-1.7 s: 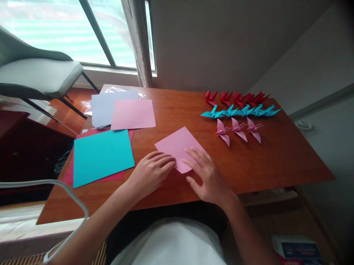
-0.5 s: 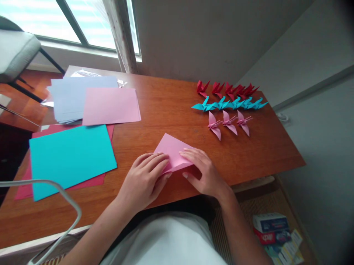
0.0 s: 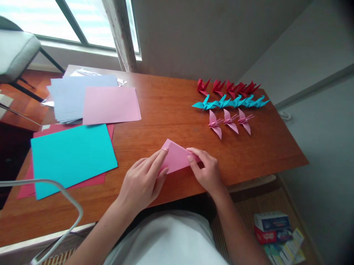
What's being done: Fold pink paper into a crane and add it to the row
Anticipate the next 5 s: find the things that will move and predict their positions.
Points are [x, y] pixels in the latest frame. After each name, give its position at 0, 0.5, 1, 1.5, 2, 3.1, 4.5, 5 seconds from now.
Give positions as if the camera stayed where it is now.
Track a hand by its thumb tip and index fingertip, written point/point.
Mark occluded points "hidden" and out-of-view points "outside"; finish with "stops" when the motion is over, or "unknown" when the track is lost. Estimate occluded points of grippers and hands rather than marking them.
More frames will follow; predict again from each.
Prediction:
pink square paper sheet: [173, 158] [170, 156] [172, 156] [174, 150] [171, 150] [166, 149] [171, 157] [180, 181]
left hand: [165, 170]/[169, 149] [189, 194]/[190, 168] [195, 200]/[195, 173] [192, 186]/[195, 163] [193, 183]/[188, 160] [189, 175]/[181, 153] [183, 173]/[178, 153] [175, 166]/[176, 170]
right hand: [190, 158]/[186, 152] [190, 156]/[185, 149] [193, 157]/[188, 150] [195, 156]/[190, 151] [197, 154]/[192, 149] [175, 140]/[166, 134] [180, 146]/[176, 147] [185, 165]/[183, 169]

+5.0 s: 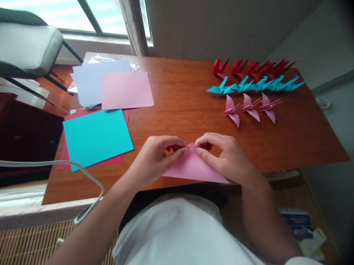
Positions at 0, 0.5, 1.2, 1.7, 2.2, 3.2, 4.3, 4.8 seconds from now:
pink square paper sheet: [192, 165] [195, 164] [196, 165] [197, 157] [198, 158] [203, 164] [199, 161] [198, 160]
left hand: [188, 150]/[188, 154] [191, 150]/[192, 154] [192, 151]/[193, 154] [185, 151]/[182, 155] [184, 157]/[182, 157] [184, 157]/[182, 160] [180, 154]/[179, 158] [180, 152]/[179, 157]
right hand: [198, 150]/[196, 154] [198, 147]/[198, 152] [200, 147]/[198, 152] [203, 142]/[202, 144] [204, 141]/[204, 143] [210, 146]/[210, 146] [205, 144]/[204, 144] [204, 144]/[204, 144]

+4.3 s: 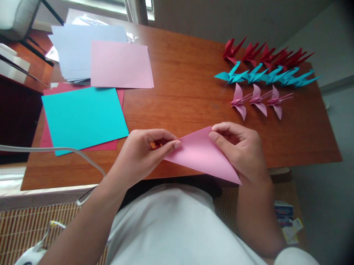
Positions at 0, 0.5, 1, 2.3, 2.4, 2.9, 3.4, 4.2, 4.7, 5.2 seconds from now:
pink square paper sheet: [202, 152] [201, 152] [201, 151] [189, 137] [190, 137] [194, 138] [191, 138] [187, 137] stops
left hand: [182, 144]/[179, 149] [182, 142]/[179, 147] [181, 142]/[179, 146] [171, 129]/[170, 134] [173, 129]/[170, 134] [179, 127]/[176, 133] [173, 129]/[173, 132] [172, 127]/[171, 131] stops
right hand: [210, 134]/[209, 135] [209, 134]/[208, 134] [208, 135]/[209, 134] [195, 123]/[195, 126] [196, 122]/[195, 125] [200, 122]/[202, 124] [199, 123]/[199, 126] [195, 125]/[196, 129] [193, 124]/[190, 128] [185, 127]/[190, 126]

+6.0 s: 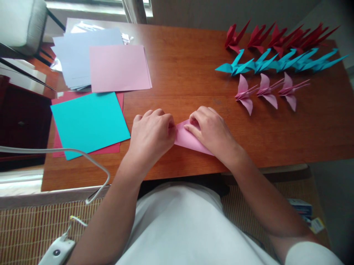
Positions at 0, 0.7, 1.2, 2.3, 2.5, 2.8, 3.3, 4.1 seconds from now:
left hand: [171, 125]/[171, 131] [172, 125]/[171, 130] [171, 125]/[169, 131] [173, 131]/[174, 129] [187, 149]/[188, 133] [192, 155]/[188, 134] [193, 166]/[187, 136] [194, 171]/[186, 137]
right hand: [186, 126]/[190, 125] [185, 124]/[183, 128] stops

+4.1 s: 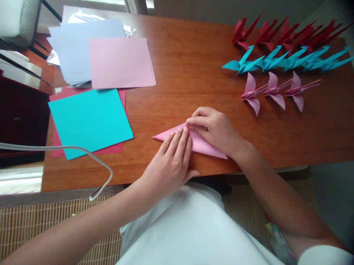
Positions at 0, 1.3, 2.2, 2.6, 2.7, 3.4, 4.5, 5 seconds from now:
left hand: [199, 172]/[191, 137] [199, 184]/[194, 141] [197, 188]/[192, 148] [198, 194]/[202, 154] [201, 193]/[199, 151] [210, 193]/[203, 153] [210, 193]/[207, 153] [202, 189]/[202, 152]
right hand: [191, 124]/[185, 128] [191, 124]/[187, 129] [191, 124]/[186, 128] [191, 123]/[187, 128] [191, 123]/[186, 127] [191, 123]/[186, 127] [192, 123]/[186, 127] [204, 135]/[193, 132]

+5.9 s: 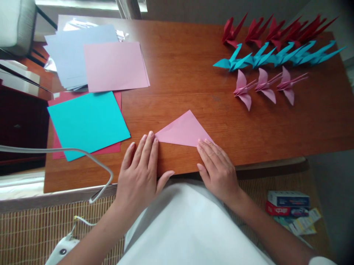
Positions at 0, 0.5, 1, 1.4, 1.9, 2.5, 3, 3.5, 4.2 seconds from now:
pink square paper sheet: [186, 131] [187, 131] [189, 132] [191, 134] [190, 134] [190, 135] [189, 135] [187, 143] [190, 146]
left hand: [173, 170]/[159, 139] [191, 178]/[184, 147] [179, 171]/[172, 141] stops
right hand: [199, 165]/[197, 145] [200, 164]/[197, 146] [186, 175]/[192, 146] [216, 158]/[215, 144] [205, 134]/[207, 115] [211, 128]/[212, 110] [212, 126]/[213, 108] [195, 146]/[188, 142] [201, 148]/[193, 139]

